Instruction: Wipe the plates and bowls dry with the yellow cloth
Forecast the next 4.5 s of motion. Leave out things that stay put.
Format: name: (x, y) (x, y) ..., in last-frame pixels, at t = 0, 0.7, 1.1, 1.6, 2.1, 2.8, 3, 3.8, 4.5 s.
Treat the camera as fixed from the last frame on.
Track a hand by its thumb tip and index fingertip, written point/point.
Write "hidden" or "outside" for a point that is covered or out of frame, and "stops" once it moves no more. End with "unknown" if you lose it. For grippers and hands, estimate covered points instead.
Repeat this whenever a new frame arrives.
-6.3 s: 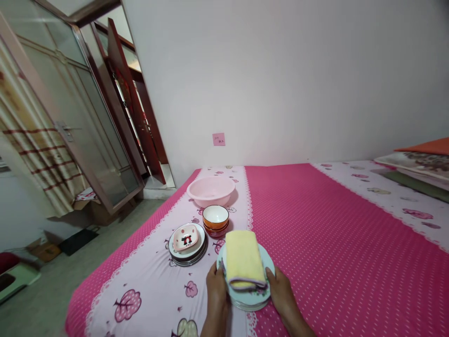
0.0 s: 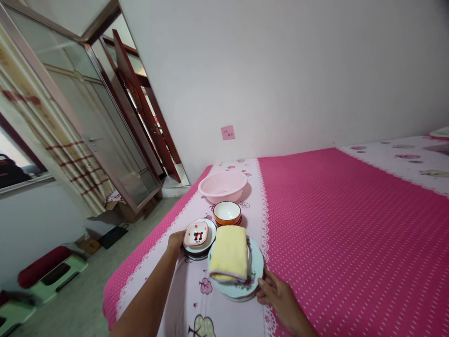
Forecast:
right hand: (258, 276)/(254, 271) (256, 278)/(253, 272) (258, 275)/(253, 269) (258, 275)/(254, 275) (256, 283)/(250, 278) (256, 284)/(250, 269) (255, 282)/(250, 270) (275, 291)/(271, 289) outside/(373, 318)

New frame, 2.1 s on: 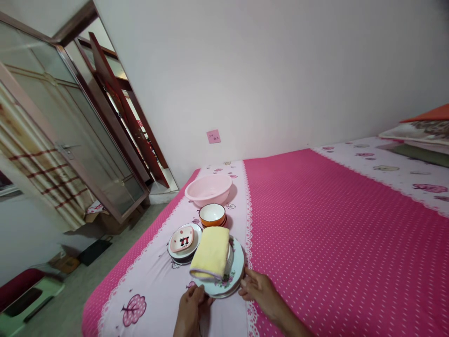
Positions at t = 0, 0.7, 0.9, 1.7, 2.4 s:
left hand: (207, 282)/(201, 294) (206, 284)/(203, 291) (207, 283)/(204, 291) (201, 284)/(203, 285) (199, 279)/(202, 277)
right hand: (239, 280)/(235, 276) (239, 281)/(235, 268) (239, 280)/(235, 270) (257, 285)/(255, 285) (352, 321)/(338, 297)

